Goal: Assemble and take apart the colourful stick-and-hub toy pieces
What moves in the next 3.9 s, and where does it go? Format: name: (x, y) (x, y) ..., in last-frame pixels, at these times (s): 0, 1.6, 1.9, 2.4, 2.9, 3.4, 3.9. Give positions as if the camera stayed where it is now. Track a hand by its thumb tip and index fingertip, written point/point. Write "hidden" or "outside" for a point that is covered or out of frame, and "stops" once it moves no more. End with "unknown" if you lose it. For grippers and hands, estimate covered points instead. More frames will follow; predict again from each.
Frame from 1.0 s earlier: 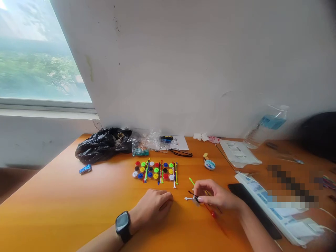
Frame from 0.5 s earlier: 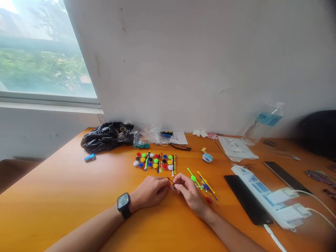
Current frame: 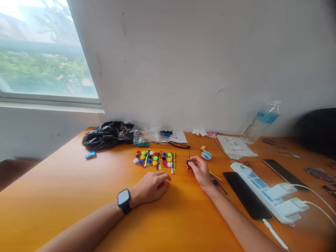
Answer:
black round hub: (187, 162) (180, 156) stops
green toy stick: (193, 165) (193, 165) (193, 165) (197, 162) (195, 156) (188, 143) (185, 146)
green round hub: (195, 166) (195, 166) (195, 166) (196, 161) (194, 156) (187, 143) (184, 145)
left hand: (167, 182)/(170, 183) (181, 159)/(183, 157) (178, 157)/(180, 156) (177, 155)/(179, 151) (177, 158)/(178, 154) (189, 145)/(188, 141) (182, 151)/(185, 149)

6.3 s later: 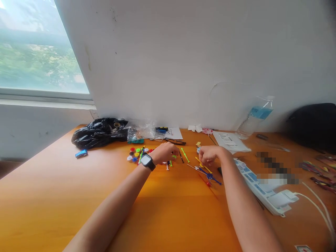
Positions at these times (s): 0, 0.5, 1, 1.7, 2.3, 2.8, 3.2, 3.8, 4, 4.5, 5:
yellow toy stick: (203, 165) (188, 142) (182, 142) (185, 153) stops
yellow round hub: (202, 164) (188, 138) (181, 140) (176, 162) stops
white toy stick: (196, 168) (196, 168) (196, 168) (196, 168) (195, 169) (185, 143) (176, 131) (179, 138) (180, 139) (190, 155) (188, 157)
white round hub: (197, 168) (197, 168) (197, 168) (196, 169) (195, 169) (184, 141) (176, 131) (179, 137) (178, 140) (179, 151) (179, 152)
left hand: (173, 158)/(177, 158) (185, 146)/(184, 139) (178, 149)/(179, 146) (177, 167)/(181, 164) (176, 166)/(179, 163) (180, 142)/(182, 140) (179, 133)/(175, 131) (183, 142)/(181, 141) (185, 146)/(181, 143) (181, 152)/(181, 150) (180, 153)/(182, 155)
right hand: (205, 166)/(204, 163) (189, 143)/(190, 142) (181, 144)/(182, 144) (196, 169)/(196, 164) (198, 170)/(195, 165) (186, 142)/(186, 142) (176, 133)/(176, 132) (179, 140)/(178, 136) (179, 142)/(180, 139) (185, 150)/(188, 150) (187, 154)/(187, 148)

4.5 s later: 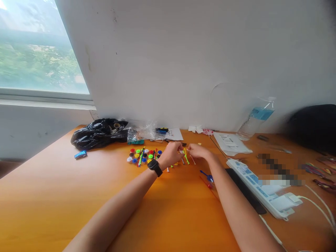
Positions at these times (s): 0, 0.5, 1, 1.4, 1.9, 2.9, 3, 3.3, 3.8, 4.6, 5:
blue toy stick: (207, 176) (207, 176) (207, 176) (215, 177) (205, 163) (184, 134) (185, 135) (194, 155) (194, 159) stops
blue round hub: (209, 178) (209, 178) (209, 178) hidden hidden (183, 135) (183, 136) (186, 160) (187, 162) (179, 158) (179, 158)
red toy stick: (209, 185) (209, 185) (209, 185) (209, 185) (209, 185) (209, 185) (209, 185) (209, 185) (209, 185) (213, 190) (192, 154)
left hand: (182, 153)/(182, 151) (180, 154)/(183, 157) (211, 183)/(214, 179) (213, 186)/(219, 182) (205, 161)/(200, 162) (184, 138)/(181, 138) (184, 139)/(183, 139) (189, 164)/(188, 163) (187, 165)/(186, 164) (213, 197)/(218, 193) (198, 158)/(200, 157)
right hand: (186, 151)/(189, 151) (188, 155)/(188, 150) (198, 150)/(195, 149) (198, 149)/(195, 148) (200, 139)/(197, 139) (182, 139)/(184, 139) (185, 140)/(185, 140) (190, 154)/(192, 155) (189, 152)/(187, 151) (190, 152)/(188, 149) (191, 139)/(188, 139)

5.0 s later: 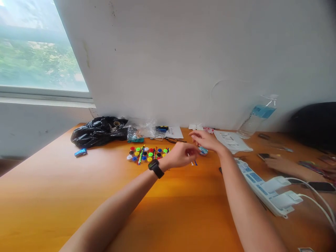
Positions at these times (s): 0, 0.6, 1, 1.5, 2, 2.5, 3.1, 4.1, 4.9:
red toy stick: (193, 151) (181, 129) (183, 129) (186, 134) (185, 133) (184, 133) (187, 149) (184, 151) hidden
red round hub: hidden hidden hidden (185, 134) (184, 134) (182, 136) (181, 147) hidden (178, 161)
left hand: (199, 156)/(201, 155) (185, 131)/(182, 129) (187, 132)/(188, 128) (183, 139)/(188, 137) (181, 139)/(186, 137) (182, 142)/(184, 141) (184, 154)/(184, 153) (181, 161)/(183, 157) (148, 135)/(149, 132)
right hand: (191, 137)/(188, 137) (182, 127)/(183, 125) (185, 130)/(181, 129) (185, 136)/(182, 134) (183, 137)/(184, 135) (182, 139)/(185, 137) (186, 151)/(185, 148) (183, 152)/(180, 149) (180, 145)/(178, 140)

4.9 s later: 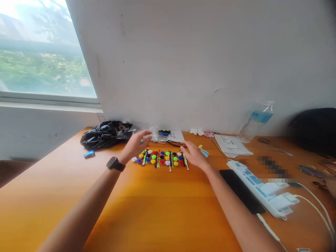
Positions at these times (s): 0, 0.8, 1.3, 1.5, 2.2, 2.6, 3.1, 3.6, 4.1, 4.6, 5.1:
black round hub: (136, 155) (136, 155) (136, 155) (136, 155) (136, 155) (136, 155) (135, 155) (134, 155) (133, 156) (127, 151) (138, 163)
left hand: (153, 138)/(153, 136) (152, 167)/(152, 152) (133, 150)/(133, 151) (130, 153)/(125, 160) (131, 155)/(125, 161) (131, 153)/(132, 154) (137, 155)/(141, 151) (135, 154)/(139, 153) (139, 154)/(137, 155) (134, 150)/(132, 152) (162, 189)/(164, 189)
right hand: (182, 148)/(180, 143) (173, 163)/(171, 151) (185, 156)/(181, 151) (185, 157)/(183, 157) (194, 153)/(205, 161) (195, 154)/(205, 163) (196, 154)/(206, 163) (200, 151)/(210, 162) (192, 155)/(202, 164) (190, 157)/(200, 165) (187, 160)/(197, 167)

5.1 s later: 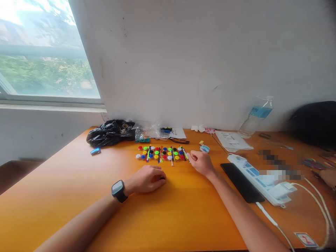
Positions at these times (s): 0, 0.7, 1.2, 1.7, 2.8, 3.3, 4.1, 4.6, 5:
black round hub: (142, 158) (163, 180) (163, 180) (163, 180) (163, 180) (165, 176) (168, 175) stops
black toy stick: hidden hidden hidden hidden (165, 169) (164, 175) (169, 174) stops
left hand: (165, 180)/(167, 181) (147, 155)/(148, 154) (146, 154)/(146, 155) (144, 151)/(143, 154) (165, 181)/(165, 172) (165, 179)/(165, 176) (169, 178)/(170, 180) (165, 172)/(167, 169) (139, 147)/(142, 148)
right hand: (188, 154)/(198, 160) (188, 155)/(197, 161) (187, 155)/(196, 161) (187, 156)/(196, 161) (171, 168)/(169, 170) (168, 175)/(168, 175) (173, 174)/(176, 175) (173, 164)/(175, 172) (179, 156)/(189, 173)

